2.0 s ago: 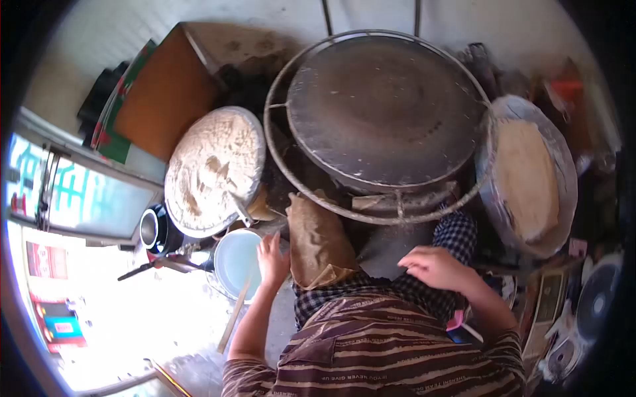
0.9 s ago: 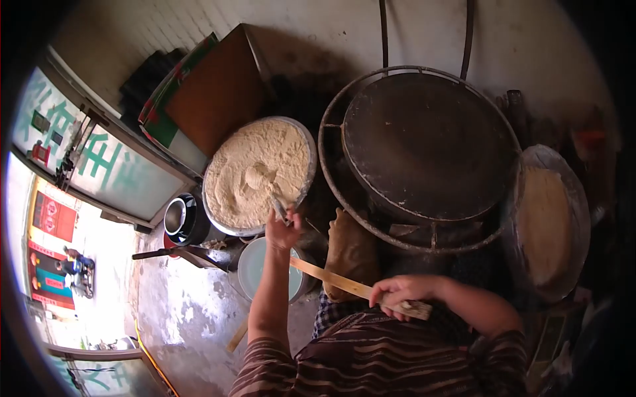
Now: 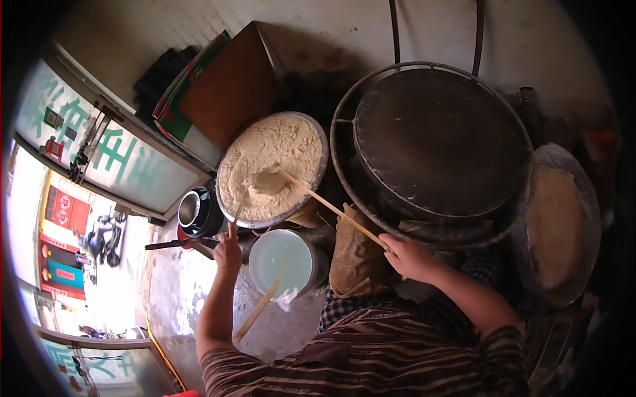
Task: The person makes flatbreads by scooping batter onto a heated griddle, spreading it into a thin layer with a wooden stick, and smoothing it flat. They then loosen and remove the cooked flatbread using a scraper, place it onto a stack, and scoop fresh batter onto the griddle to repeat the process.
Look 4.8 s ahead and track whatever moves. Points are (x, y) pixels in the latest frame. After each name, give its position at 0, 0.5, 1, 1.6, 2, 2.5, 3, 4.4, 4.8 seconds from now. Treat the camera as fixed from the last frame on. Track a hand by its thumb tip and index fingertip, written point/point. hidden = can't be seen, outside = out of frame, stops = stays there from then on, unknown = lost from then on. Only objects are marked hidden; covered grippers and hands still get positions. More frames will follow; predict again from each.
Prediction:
metal ladle: (241, 204) (273, 197) (275, 189) (264, 167) (444, 195) (447, 190) (260, 212) (270, 222) (270, 222)
wooden spreader with cloth-wrapped handle: (343, 215) (338, 215) (358, 209) (411, 205) (497, 235) (491, 247) (466, 233) (492, 221) (495, 220)
lump of thick batter: (267, 182) (275, 176) (275, 167) (260, 129) (456, 159) (477, 194) (477, 194) (500, 187) (502, 187)
left hand: (233, 243)/(230, 223) (275, 209)/(274, 213) (265, 208)/(273, 199) (258, 218)/(269, 200) (392, 247)/(402, 221) (389, 217)/(404, 198) (262, 229)/(251, 217) (371, 208)/(372, 212) (351, 187)/(354, 192)
right hand: (389, 253)/(383, 238) (360, 241)/(362, 238) (391, 257)/(388, 240) (437, 274)/(426, 264) (498, 292)/(498, 278) (486, 300)/(491, 292) (471, 283)/(476, 279) (486, 278)/(489, 276) (488, 271)/(491, 272)

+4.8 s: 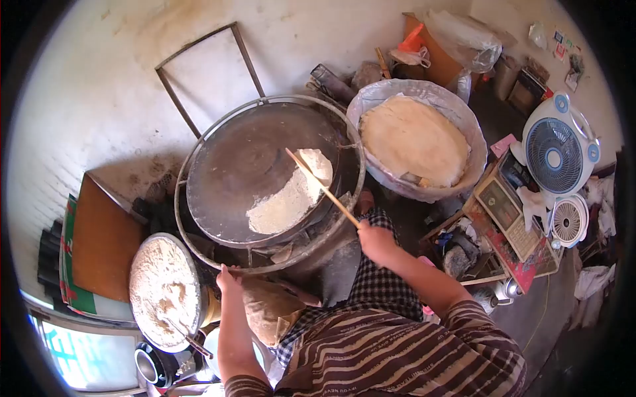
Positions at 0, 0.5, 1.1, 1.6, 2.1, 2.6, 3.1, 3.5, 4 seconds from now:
wooden spreader with cloth-wrapped handle: (330, 196) (325, 213) (344, 199) (335, 187) (328, 186) (320, 214) (338, 208) (323, 214) (348, 194)
left hand: (222, 264)/(227, 265) (240, 266)/(244, 267) (240, 265)/(250, 264) (223, 260)/(230, 262) (240, 262)/(249, 262) (223, 262)/(233, 261) stops
right hand: (362, 233)/(366, 230) (361, 241)/(364, 236) (385, 227)/(388, 223) (364, 221)/(368, 218) (354, 221)/(356, 220) (354, 235)/(356, 232) (381, 232)/(385, 229) (368, 233)/(373, 230) (389, 220)/(394, 216)

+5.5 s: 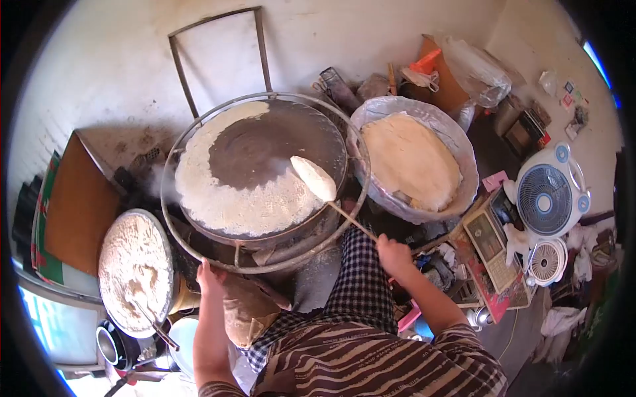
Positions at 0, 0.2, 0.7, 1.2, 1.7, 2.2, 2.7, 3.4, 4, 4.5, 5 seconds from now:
wooden spreader with cloth-wrapped handle: (345, 214) (327, 202) (316, 227) (338, 214) (325, 204) (326, 219) (321, 203) (320, 208) (305, 221) (316, 200) (315, 189)
lump of thick batter: (314, 178) (317, 174) (314, 183) (313, 184) (315, 179) (306, 185) (309, 182) (296, 181) (285, 177) (285, 169) (290, 158)
left hand: (203, 258)/(210, 261) (196, 254)/(205, 256) (216, 260)/(225, 263) (223, 265)/(232, 268) (198, 258)/(207, 259) (213, 265)/(220, 265) (217, 267)/(225, 267) (212, 266)/(222, 267) (195, 258)/(205, 259) (200, 259)/(208, 259) (218, 264)/(226, 265)
right hand: (379, 246)/(385, 244) (353, 243)/(359, 242) (361, 254)/(366, 251) (372, 245)/(376, 244) (351, 246)/(355, 244) (364, 253)/(368, 251) (352, 239)/(357, 238) (355, 237)/(361, 235) (338, 247)/(343, 244) (358, 231)/(362, 229) (355, 221)/(358, 218)

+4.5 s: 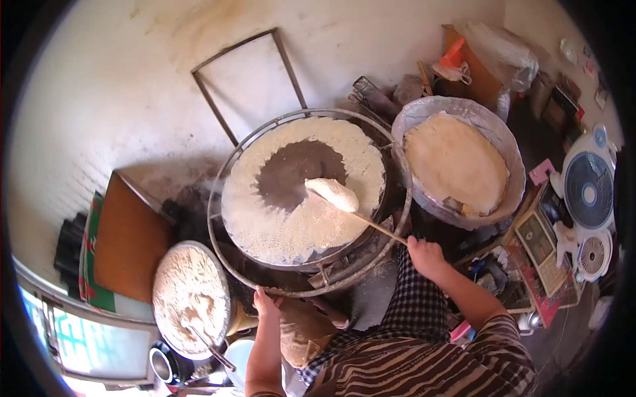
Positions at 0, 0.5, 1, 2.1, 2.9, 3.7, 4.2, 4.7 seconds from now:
wooden spreader with cloth-wrapped handle: (368, 221) (365, 211) (363, 205) (330, 252) (346, 221) (348, 206) (368, 220) (351, 212)
lump of thick batter: (333, 194) (337, 183) (335, 178) (335, 176) (335, 173) (333, 173) (327, 186) (321, 185)
left hand: (256, 286)/(264, 286) (274, 291)/(282, 290) (253, 281)/(261, 281) (256, 279)/(269, 277) (252, 273)/(261, 274) (239, 275)/(249, 276) (280, 287)/(288, 287) (305, 286)/(312, 285)
right hand: (411, 249)/(415, 246) (407, 240)/(410, 237) (402, 235)/(405, 233) (383, 261)/(383, 256) (382, 243)/(384, 240) (386, 240)/(388, 238) (406, 242)/(409, 242) (385, 245)/(391, 246)

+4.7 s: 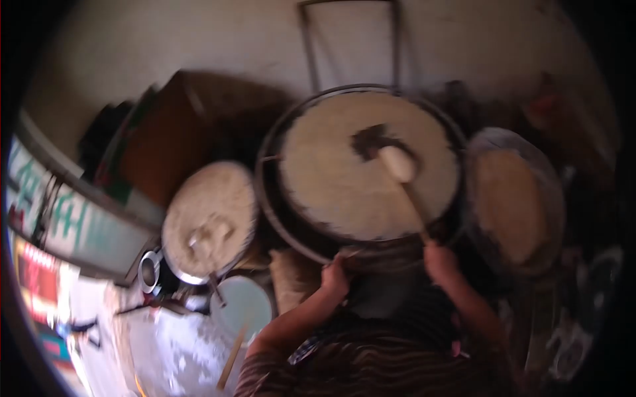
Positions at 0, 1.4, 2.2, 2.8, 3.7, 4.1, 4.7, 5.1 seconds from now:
metal ladle: (211, 274) (211, 274) (207, 265) (211, 227) (343, 174) (221, 219) (234, 247) (234, 247)
wooden spreader with cloth-wrapped handle: (412, 202) (415, 186) (412, 195) (427, 191) (426, 203) (400, 210) (364, 216) (442, 212)
lump of thick batter: (396, 164) (385, 147) (398, 151) (392, 149) (349, 151) (215, 202) hidden hidden
left hand: (337, 253)/(343, 256) (331, 243)/(331, 215) (218, 291)/(204, 275) (228, 255)/(219, 247) (340, 190)/(345, 183) (225, 229)/(229, 226) (298, 248)/(305, 250) (291, 231)/(296, 236)
right hand: (430, 249)/(433, 252) (440, 224)/(441, 226) (436, 238)/(437, 236) (460, 227)/(462, 226) (430, 243)/(430, 247) (404, 251)/(407, 255) (388, 249)/(390, 256) (453, 251)/(458, 234)

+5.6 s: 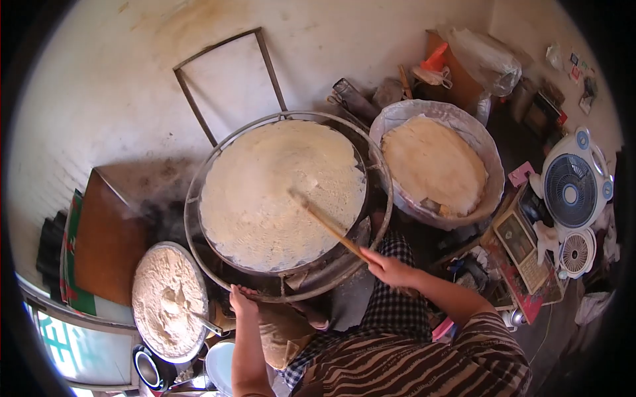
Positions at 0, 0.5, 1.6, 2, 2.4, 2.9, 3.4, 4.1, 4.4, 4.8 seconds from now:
wooden spreader with cloth-wrapped handle: (343, 239) (346, 240) (318, 249) (327, 241) (310, 233) (264, 297) (241, 366) hidden hidden hidden
plain flat wooden stick: (249, 392) (249, 392) (249, 392) (249, 392) (249, 392) (249, 392) outside (268, 262) (326, 213) (320, 240)
left hand: (231, 284)/(238, 286) (222, 278)/(229, 282) (253, 305)/(237, 301) (271, 323)/(239, 314) (276, 329)/(245, 320) (271, 358)/(264, 355) outside (288, 271)/(273, 250) (347, 229)/(335, 208) (318, 231)/(309, 215)
right hand: (370, 265)/(364, 246) (374, 275)/(369, 253) (362, 272)/(337, 258) (358, 273)/(340, 251) (363, 260)/(341, 241) (320, 313)/(297, 296) (248, 351)/(247, 356) (340, 292)/(325, 271) (393, 270)/(386, 250) (359, 287)/(348, 271)

